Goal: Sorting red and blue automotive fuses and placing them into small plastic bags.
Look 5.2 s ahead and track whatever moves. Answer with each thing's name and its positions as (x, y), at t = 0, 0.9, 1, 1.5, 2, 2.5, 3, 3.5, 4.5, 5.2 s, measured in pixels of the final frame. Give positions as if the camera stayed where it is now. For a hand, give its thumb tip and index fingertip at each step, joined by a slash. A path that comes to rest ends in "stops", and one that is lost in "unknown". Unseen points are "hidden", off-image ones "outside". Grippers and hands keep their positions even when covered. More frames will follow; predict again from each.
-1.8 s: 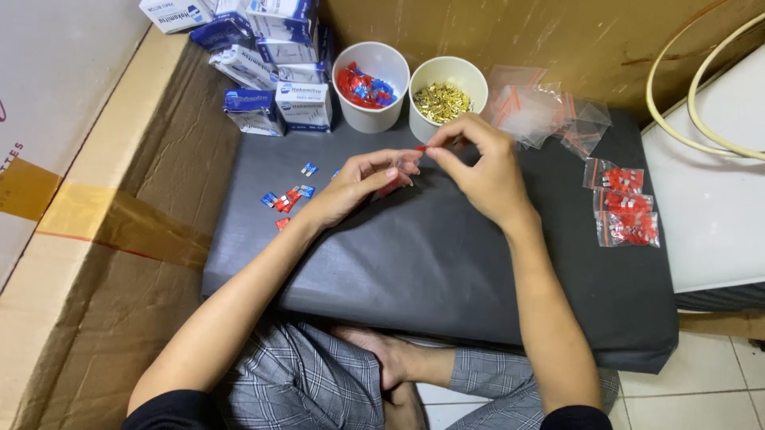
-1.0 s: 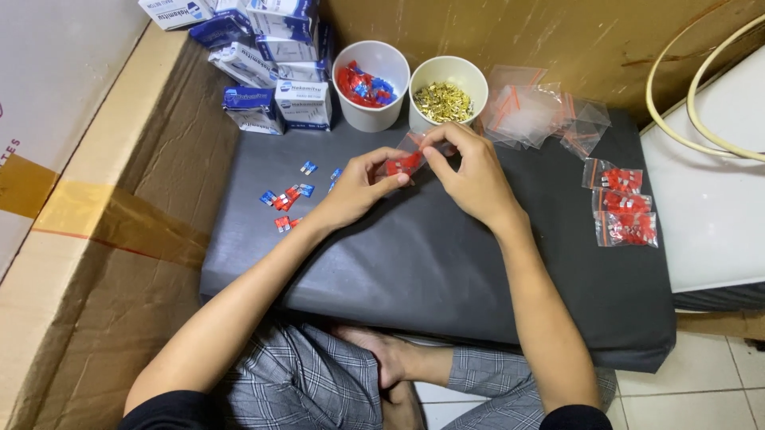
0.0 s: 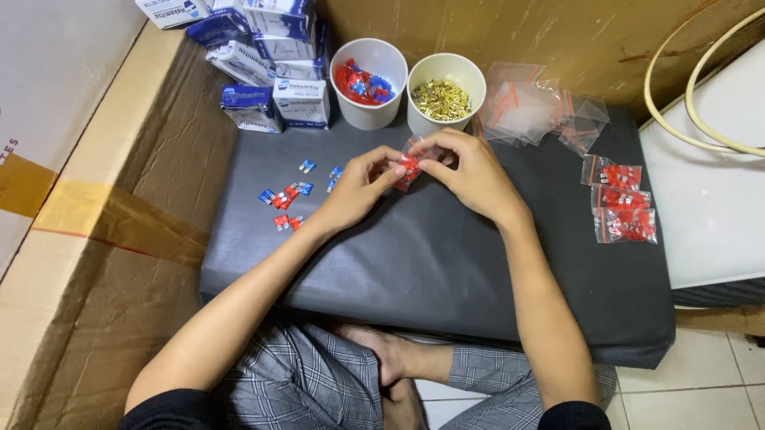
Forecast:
left hand: (406, 170)/(412, 163) (398, 170)/(399, 164) (397, 169)/(399, 166) (406, 172)/(408, 163) (395, 167)/(399, 158) (402, 169)/(402, 166) (388, 155)/(393, 155) (382, 148)/(394, 152) (387, 152)/(394, 154) (389, 153)/(391, 161)
right hand: (423, 168)/(413, 154) (420, 171)/(413, 155) (421, 174)/(413, 160) (424, 173)/(413, 166) (419, 169)/(415, 161) (403, 162)/(403, 147) (397, 152)/(399, 146) (404, 144)/(398, 143) (402, 152)/(405, 147) (404, 147)/(404, 148)

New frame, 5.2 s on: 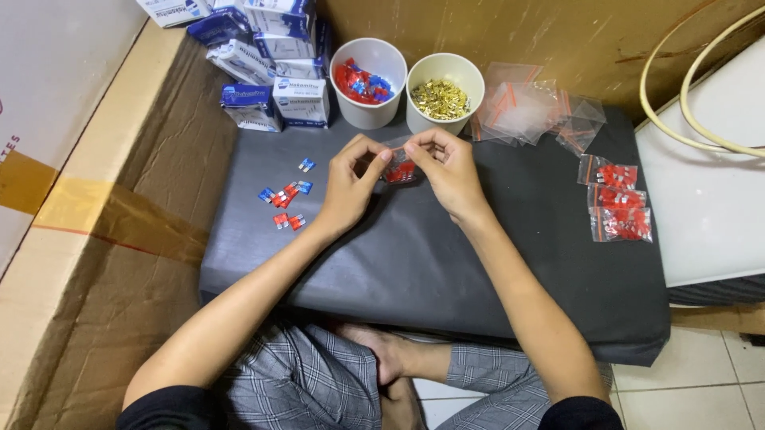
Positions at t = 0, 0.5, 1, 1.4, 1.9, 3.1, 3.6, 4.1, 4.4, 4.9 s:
small zip bag of red fuses: (399, 165) (401, 164) (396, 170) (399, 173) (399, 159) (399, 149) (403, 144) (405, 147) (402, 151) (402, 156)
left hand: (390, 151)/(392, 159) (392, 152)/(394, 160) (397, 158)/(393, 161) (399, 161)/(395, 165) (394, 153)/(391, 140) (398, 159)/(395, 155) stops
right hand: (405, 145)/(405, 146) (407, 146)/(406, 146) (397, 158)/(399, 151) (399, 161)/(400, 157) (402, 171)/(405, 152) (408, 170)/(411, 145) (407, 167)/(408, 141) (408, 163)/(414, 144) (409, 170)/(411, 152) (409, 162)/(408, 148)

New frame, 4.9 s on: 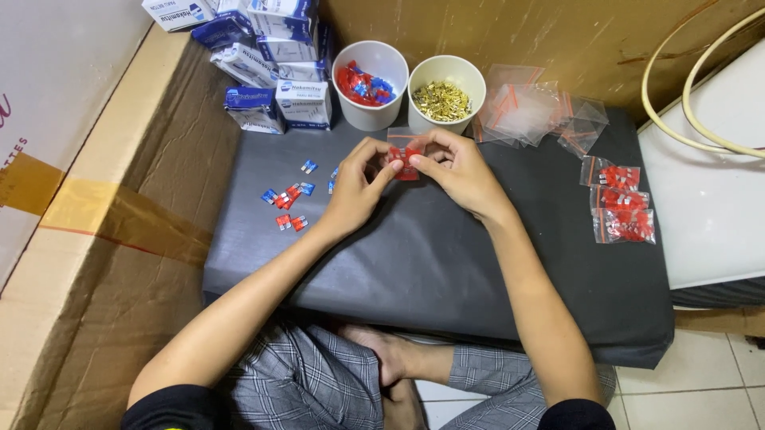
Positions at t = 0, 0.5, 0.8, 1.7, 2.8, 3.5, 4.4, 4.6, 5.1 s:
small zip bag of red fuses: (404, 156) (406, 168) (408, 167) (548, 180) (660, 209) (673, 236) (633, 255) stops
left hand: (402, 161)/(398, 158) (401, 162)/(399, 163) (402, 163)/(404, 163) (533, 171)/(532, 170) (633, 240)/(651, 227) (648, 281)/(643, 257) (300, 172)/(299, 164) (287, 192)/(278, 173) (275, 204)/(270, 191)
right hand: (412, 162)/(410, 148) (416, 158)/(414, 154) (419, 162)/(414, 152) (535, 154)/(535, 158) (662, 177)/(653, 168) (677, 184)/(656, 187) (348, 170)/(342, 163) (311, 168)/(302, 164) (296, 196)/(287, 188)

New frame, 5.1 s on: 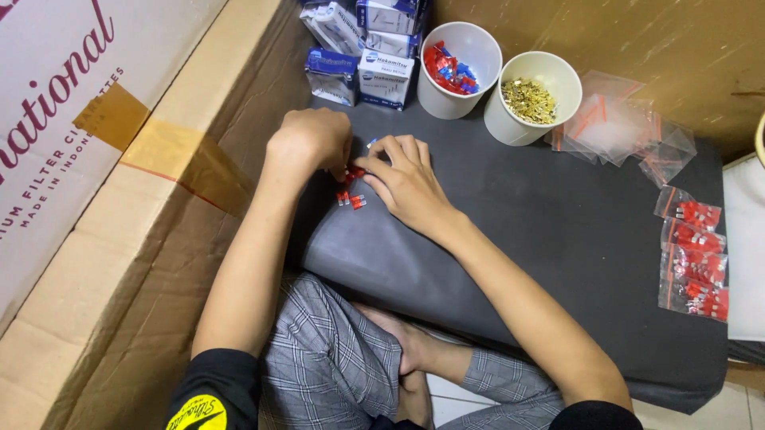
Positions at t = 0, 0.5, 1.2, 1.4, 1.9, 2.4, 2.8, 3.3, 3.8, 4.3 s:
red blade fuse: (357, 172) (384, 163) (504, 206) (504, 206) (504, 206) (504, 206) (504, 206) (504, 206) (504, 206) hidden
red blade fuse: (348, 176) (372, 158) (492, 198) (489, 197) (489, 197) (489, 197) (489, 197) hidden hidden hidden
red blade fuse: (340, 178) (340, 178) (340, 178) (340, 178) (342, 179) (346, 180) (375, 162) (509, 214) (502, 215) hidden
red blade fuse: (357, 202) (357, 202) (357, 202) (356, 202) (354, 204) (356, 208) (366, 206) (510, 203) hidden hidden
left hand: (338, 180)/(336, 166) (372, 161)/(369, 153) (494, 194)/(495, 190) (467, 184)/(465, 180) (335, 183)/(335, 152) (342, 179)/(342, 162) (379, 167)/(372, 151) (494, 214)/(500, 209) (495, 194)/(488, 190) (438, 89)/(430, 124)
right hand: (367, 178)/(359, 168) (384, 169)/(382, 164) (518, 195)/(516, 191) (503, 175)/(507, 177) (358, 212)/(353, 198) (359, 214)/(359, 203) (376, 214)/(376, 204) (530, 208)/(524, 200) (513, 189)/(511, 186) (470, 122)/(455, 140)

